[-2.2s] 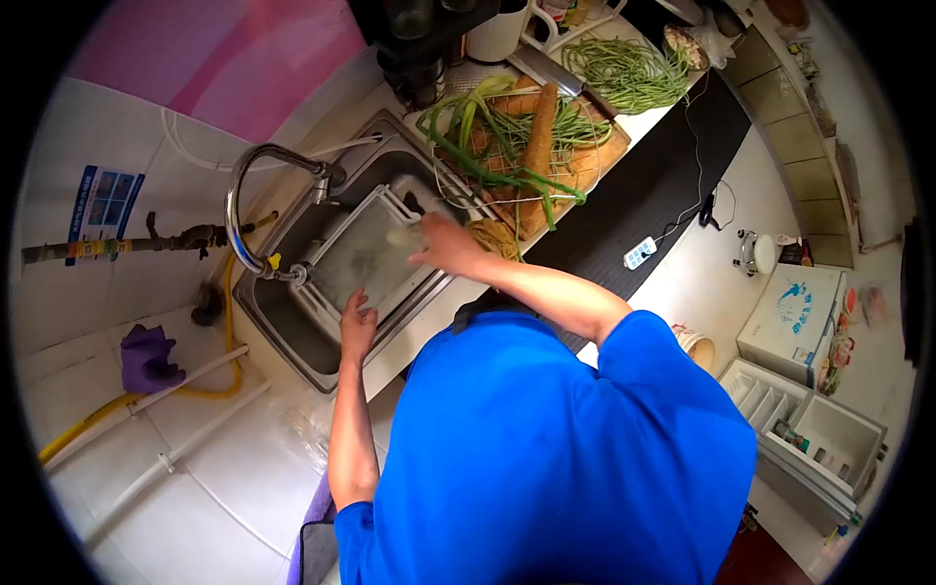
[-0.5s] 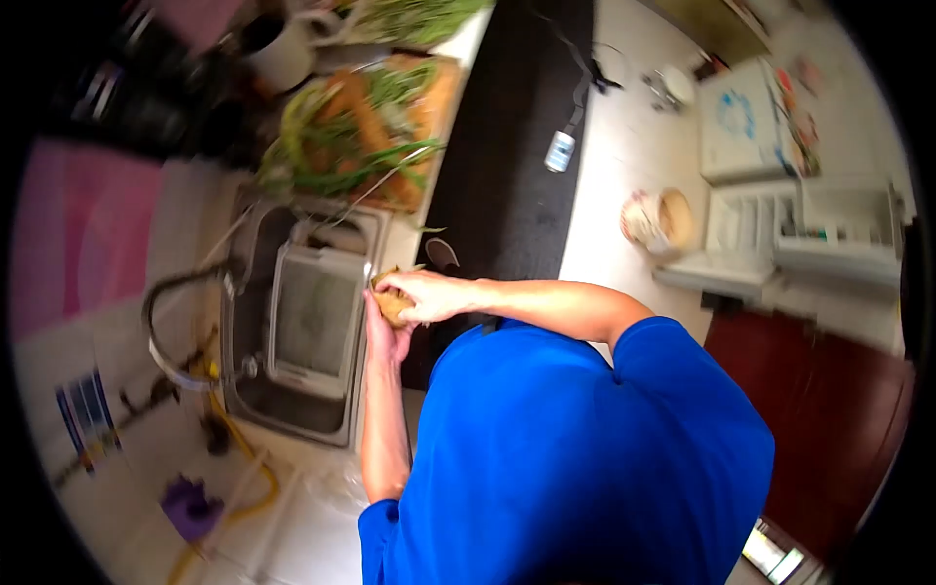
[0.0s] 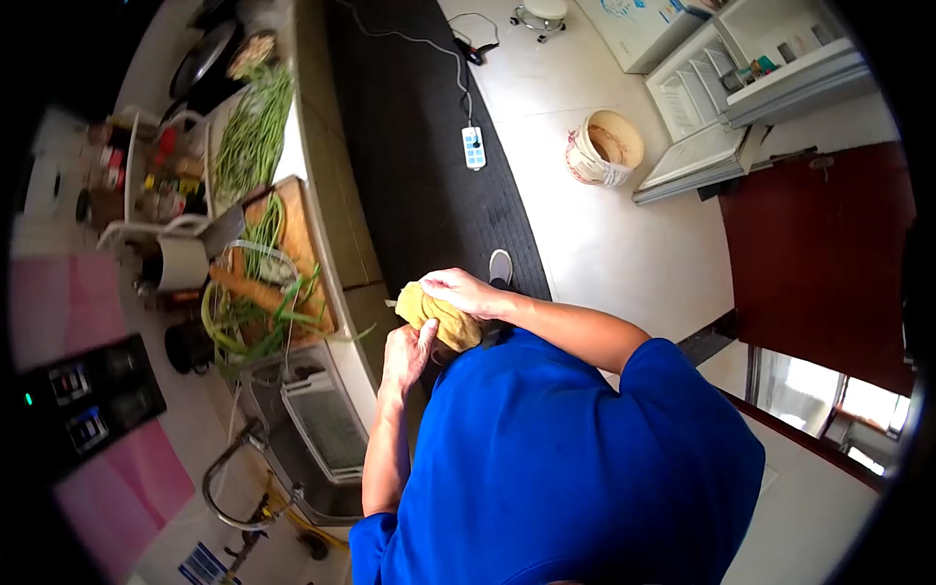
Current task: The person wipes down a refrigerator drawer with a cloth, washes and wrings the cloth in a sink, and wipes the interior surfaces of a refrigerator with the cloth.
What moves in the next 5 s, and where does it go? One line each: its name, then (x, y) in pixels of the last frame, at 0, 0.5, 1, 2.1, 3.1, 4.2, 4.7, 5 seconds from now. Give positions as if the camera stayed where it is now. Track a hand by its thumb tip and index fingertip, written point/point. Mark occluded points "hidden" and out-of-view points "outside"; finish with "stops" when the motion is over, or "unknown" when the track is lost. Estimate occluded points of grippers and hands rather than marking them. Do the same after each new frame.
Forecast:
yellow-brown cloth: (436, 314) (540, 180) (602, 255) (514, 174) (564, 122) (589, 86) (553, 62) (537, 35)
left hand: (432, 321)/(425, 340) (494, 193)/(483, 185) (415, 132)/(413, 136) (360, 39)/(360, 43) outside outside outside outside
right hand: (422, 286)/(416, 292) (558, 159)/(548, 153) (614, 238)/(612, 242) (542, 159)/(542, 170) (582, 114)/(578, 125) (602, 81)/(594, 87) (567, 55)/(563, 63) (551, 28)/(548, 37)

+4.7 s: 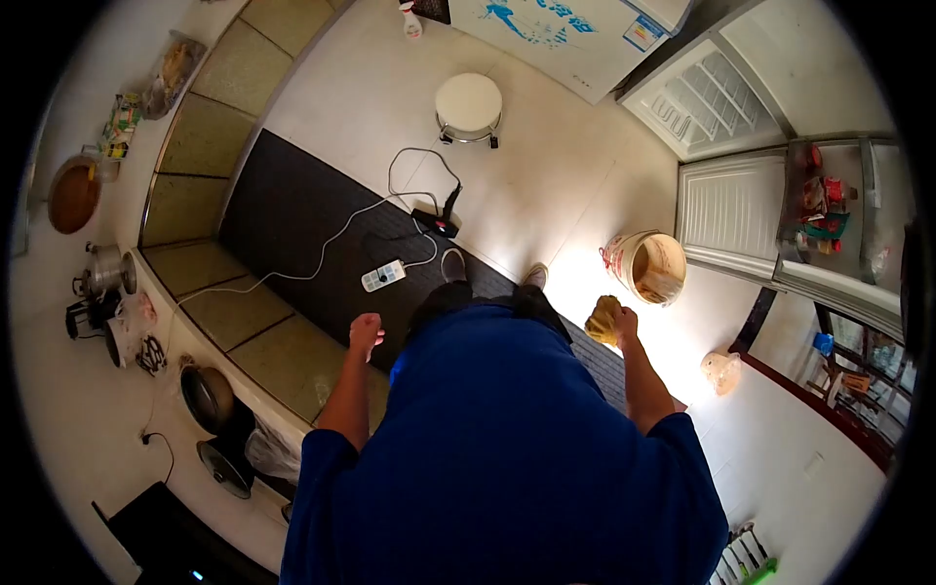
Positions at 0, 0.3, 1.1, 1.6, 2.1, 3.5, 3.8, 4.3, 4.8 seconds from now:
yellow-brown cloth: (604, 320) (578, 313) (570, 359) (630, 285) (721, 132) (781, 64) (787, 35) (790, 38) (781, 24)
left hand: (379, 317)/(380, 317) (348, 323)/(350, 323) (373, 255)/(377, 257) (474, 170)/(472, 173) (737, 124)/(729, 128) (773, 38)/(784, 45) (782, 28)/(785, 29) (798, 32)/(808, 32) (770, 7)/(778, 11)
right hand: (614, 304)/(612, 311) (588, 297)/(589, 304) (579, 341)/(580, 344) (651, 274)/(652, 274) (749, 132)/(739, 123) (807, 82)/(797, 60) (805, 41)/(803, 36) (802, 47)/(796, 43) (789, 26)/(788, 21)

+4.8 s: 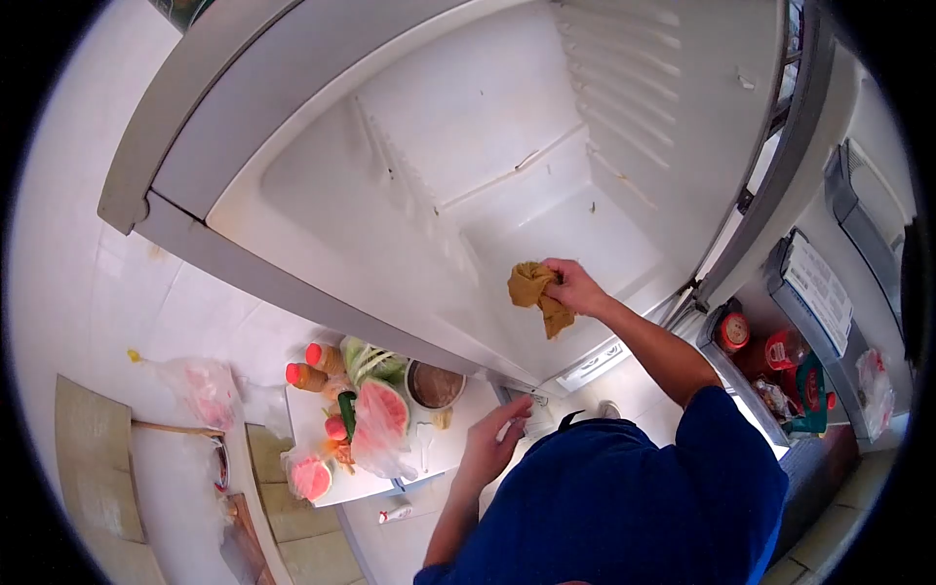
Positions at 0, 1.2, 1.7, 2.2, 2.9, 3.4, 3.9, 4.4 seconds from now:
yellow-brown cloth: (537, 291) (556, 307) stops
left hand: (525, 427)/(530, 402) (484, 491)/(483, 483) (484, 483)/(486, 477) (473, 475)/(475, 468) (517, 310)/(545, 284) (439, 240)/(454, 204) (457, 250)/(465, 215) (488, 256)/(493, 225)
right hand: (545, 296)/(532, 282) (385, 57)/(392, 53) (435, 86)/(441, 87) (476, 187)/(471, 189) (406, 169)/(394, 169) (418, 182)/(404, 189) (494, 225)/(486, 228) (459, 186)/(432, 180)

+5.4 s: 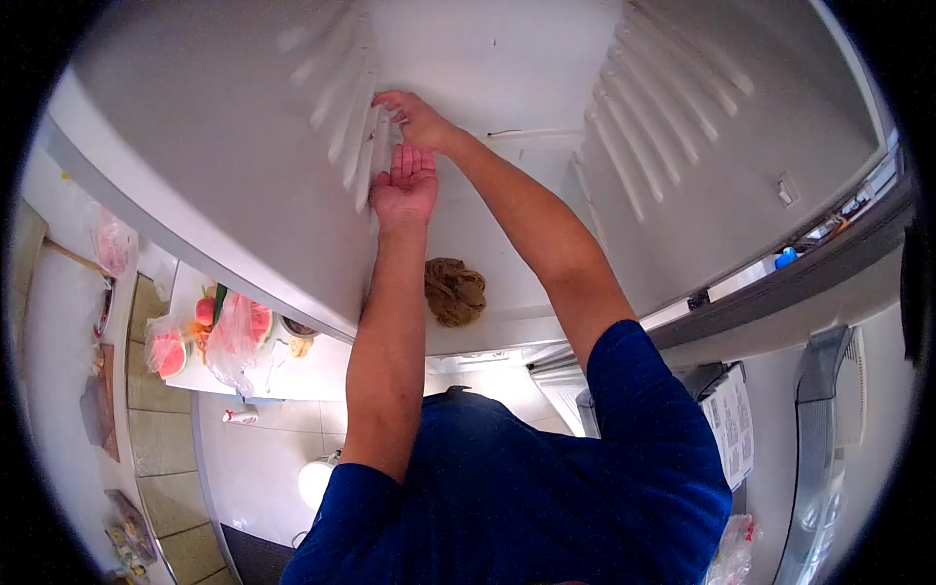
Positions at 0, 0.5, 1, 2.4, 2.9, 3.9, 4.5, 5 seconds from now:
left hand: (382, 172)/(399, 147) (377, 168)/(392, 139) (372, 161)/(385, 137) (446, 289)/(463, 294) (441, 233)/(459, 228) (444, 254)/(457, 271) (446, 275)/(460, 296) (428, 274)/(444, 291)
right hand: (400, 130)/(374, 105) (395, 134)/(368, 106) (423, 158)/(388, 139) (498, 46)/(502, 47) (478, 116)/(479, 115) (513, 223)/(515, 220) (582, 126)/(585, 111) (579, 117)/(583, 108)

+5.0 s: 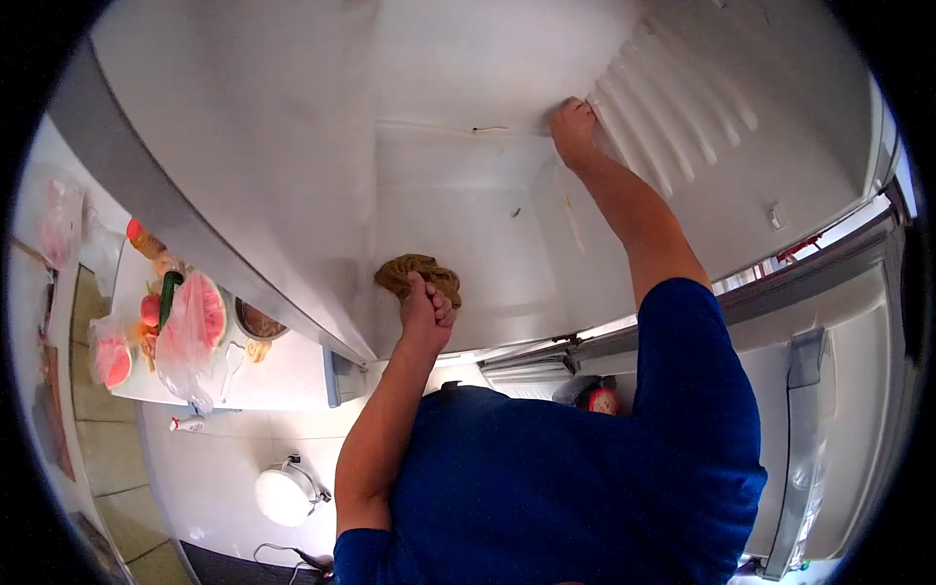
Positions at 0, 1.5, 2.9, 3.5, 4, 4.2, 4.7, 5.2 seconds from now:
yellow-brown cloth: (415, 276) (415, 276) (415, 276) (415, 276) (415, 276) (415, 276) (421, 286) (511, 251)
left hand: (410, 272)/(430, 290) (433, 309)/(451, 318) (480, 339)/(493, 349) (460, 280)/(483, 280) (466, 285)/(473, 286) (467, 294)/(472, 295) (446, 326)/(450, 336) (423, 334)/(431, 346)
right hand: (569, 122)/(573, 114) (480, 282)/(481, 277) (506, 238)/(514, 225) (503, 258)/(500, 254) (543, 233)/(551, 220) (550, 219)/(559, 210) (450, 289)/(450, 278) (533, 245)/(528, 243)

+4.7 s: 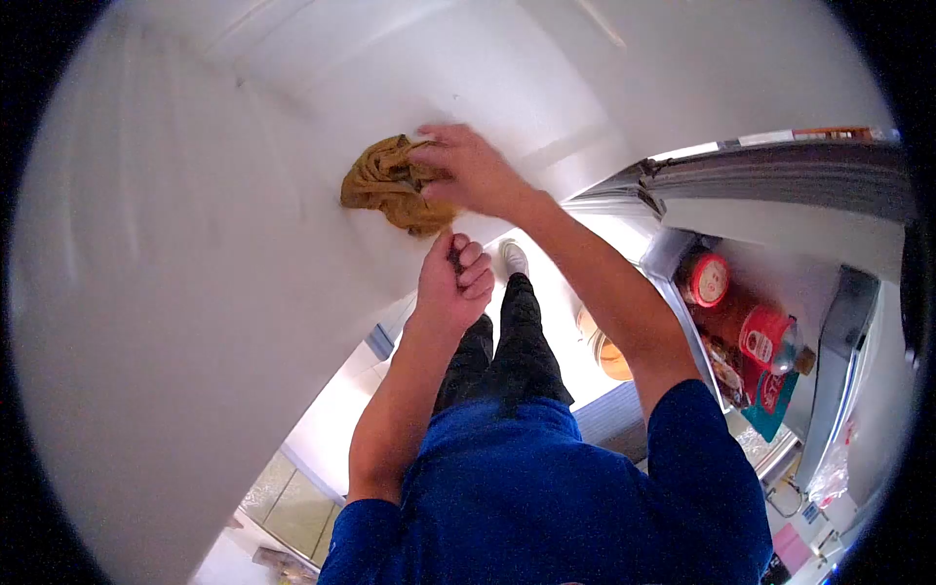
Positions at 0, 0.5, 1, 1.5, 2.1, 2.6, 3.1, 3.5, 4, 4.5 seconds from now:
yellow-brown cloth: (395, 183) (498, 73) (524, 60) stops
left hand: (449, 229)/(457, 246) (418, 263)/(433, 281) (464, 257)/(489, 262) (488, 247)/(501, 241) (552, 275)/(568, 295) (671, 357)/(670, 376) (692, 379)/(684, 399) (701, 374)/(691, 382) unknown
right hand: (430, 174)/(424, 157) (524, 54)/(516, 53) (472, 139)/(453, 132) (487, 269)/(477, 265) (579, 339)/(571, 335) (657, 460)/(650, 454) (664, 450)/(683, 437) (683, 429)/(704, 415) (665, 432)/(686, 416) (677, 437)/(699, 424)

